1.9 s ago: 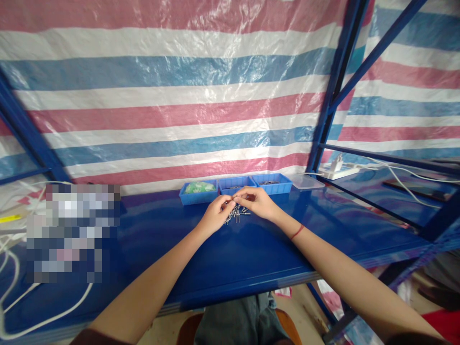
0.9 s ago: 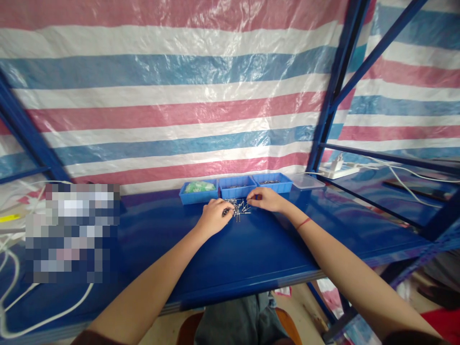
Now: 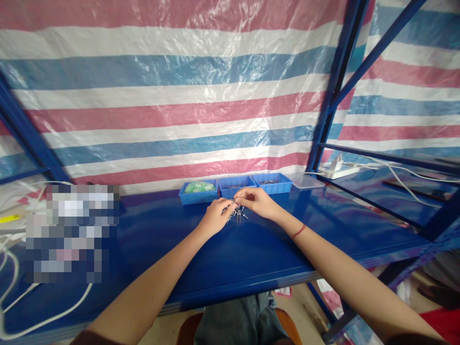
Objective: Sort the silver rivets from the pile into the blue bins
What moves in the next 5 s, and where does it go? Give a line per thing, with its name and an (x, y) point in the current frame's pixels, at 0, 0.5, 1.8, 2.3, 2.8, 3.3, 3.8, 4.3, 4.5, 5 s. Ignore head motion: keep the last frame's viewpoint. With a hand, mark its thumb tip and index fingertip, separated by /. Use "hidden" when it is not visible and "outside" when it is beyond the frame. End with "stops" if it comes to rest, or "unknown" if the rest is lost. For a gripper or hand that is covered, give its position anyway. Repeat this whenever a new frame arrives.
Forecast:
silver rivet: hidden hidden hidden hidden hidden (237, 205) (233, 201) (232, 197) (233, 198) (263, 181)
left hand: (235, 206)/(236, 208) (233, 202)/(233, 203) (234, 212)/(236, 199) (235, 213)/(237, 200) (229, 209)/(233, 200) (232, 208)/(234, 203) (237, 206)/(238, 205) (236, 203)/(237, 204) (232, 201)/(232, 202) (235, 209)/(237, 204)

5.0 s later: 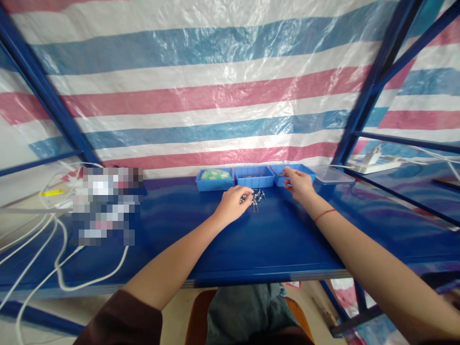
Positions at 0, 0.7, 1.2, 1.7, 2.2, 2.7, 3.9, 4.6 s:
left hand: (252, 197)/(254, 193) (254, 206)/(252, 195) (252, 203)/(253, 196) (251, 194)/(252, 194) (248, 190)/(249, 192) (250, 188)/(252, 185) (252, 198)/(251, 192) (248, 202)/(250, 198)
right hand: (284, 168)/(286, 174) (255, 198)/(252, 196) (256, 193)/(256, 191) (253, 189)/(255, 186) (255, 185)/(255, 187) (250, 191)/(250, 196) (285, 166)/(288, 165) (254, 201)/(249, 199)

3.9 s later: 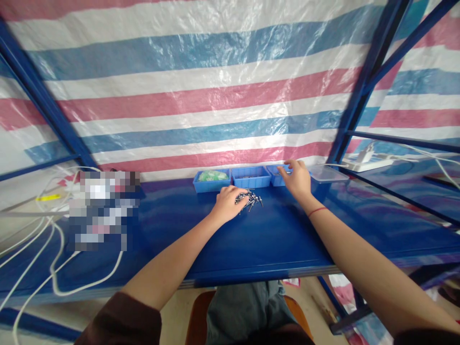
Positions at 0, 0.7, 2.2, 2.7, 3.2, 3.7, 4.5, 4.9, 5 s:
right hand: (279, 166)/(282, 165) (250, 202)/(245, 200) (250, 193)/(249, 194) (247, 196)/(246, 200) (247, 198)/(248, 202) (249, 192)/(251, 193) (263, 188)/(259, 187) (255, 204)/(251, 205) (254, 202)/(250, 204)

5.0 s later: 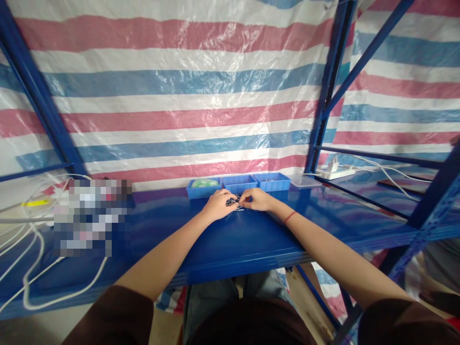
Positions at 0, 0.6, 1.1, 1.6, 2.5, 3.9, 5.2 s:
silver rivet: (239, 202) (237, 195) (239, 185) hidden hidden hidden hidden
silver rivet: hidden hidden hidden hidden (240, 200) (237, 191) hidden
left hand: (237, 204)/(237, 201) (240, 200)/(239, 204) (238, 196)/(233, 188) (231, 200)/(236, 197) (238, 205)/(239, 201) (235, 192)/(234, 190) (233, 202)/(236, 202)
right hand: (243, 204)/(239, 206) (237, 196)/(237, 196) (246, 187)/(246, 190) (246, 197)/(247, 198) (244, 203)/(239, 203) (241, 191)/(240, 195) (245, 206)/(242, 206)

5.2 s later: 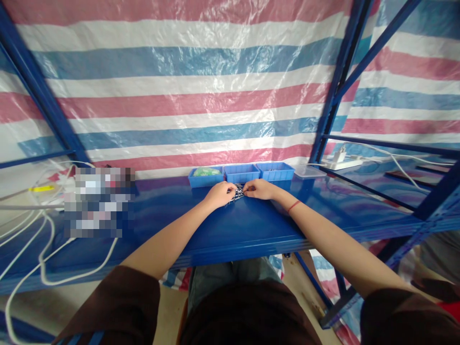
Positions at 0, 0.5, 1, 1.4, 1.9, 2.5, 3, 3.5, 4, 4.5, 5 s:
silver rivet: hidden hidden hidden (243, 185) (240, 180) (239, 181) (265, 159) hidden hidden hidden hidden
left hand: (234, 191)/(237, 191) (235, 193)/(239, 193) (236, 193)/(239, 194) (239, 195)/(240, 193) (238, 182)/(240, 183) (237, 180)/(238, 179) (237, 189)/(236, 183) (237, 195)/(237, 193) (237, 192)/(238, 189) (237, 193)/(238, 192) (243, 191)/(242, 191)
right hand: (247, 195)/(244, 195) (246, 196)/(244, 195) (248, 196)/(246, 197) (245, 187)/(243, 189) (243, 179)/(243, 179) (238, 185)/(240, 186) (266, 163)/(266, 164) (246, 192)/(245, 190) (248, 194)/(244, 193) (251, 187)/(244, 187) (241, 185)/(242, 184)

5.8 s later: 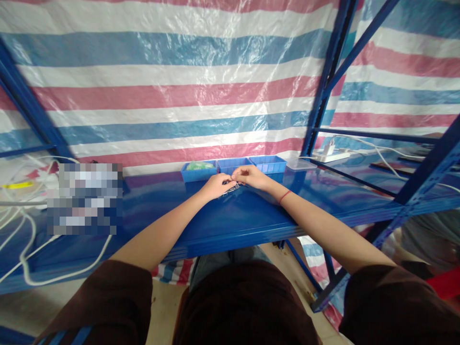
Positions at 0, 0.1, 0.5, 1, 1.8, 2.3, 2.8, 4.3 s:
silver rivet: (232, 177) (232, 177) (232, 174) (261, 159) hidden hidden hidden hidden
left hand: (236, 183)/(235, 186) (236, 182)/(235, 185) (232, 174)/(230, 176) (234, 187)/(232, 186) (232, 180)/(231, 181) (231, 178)/(231, 184) (229, 174)/(227, 174) (233, 176)/(233, 179)
right hand: (232, 179)/(234, 179) (232, 178)/(234, 179) (233, 177)/(234, 179) (259, 157)/(259, 165) (234, 178)/(231, 178) (232, 172)/(229, 173) (235, 174)/(234, 176) (234, 180)/(235, 175)

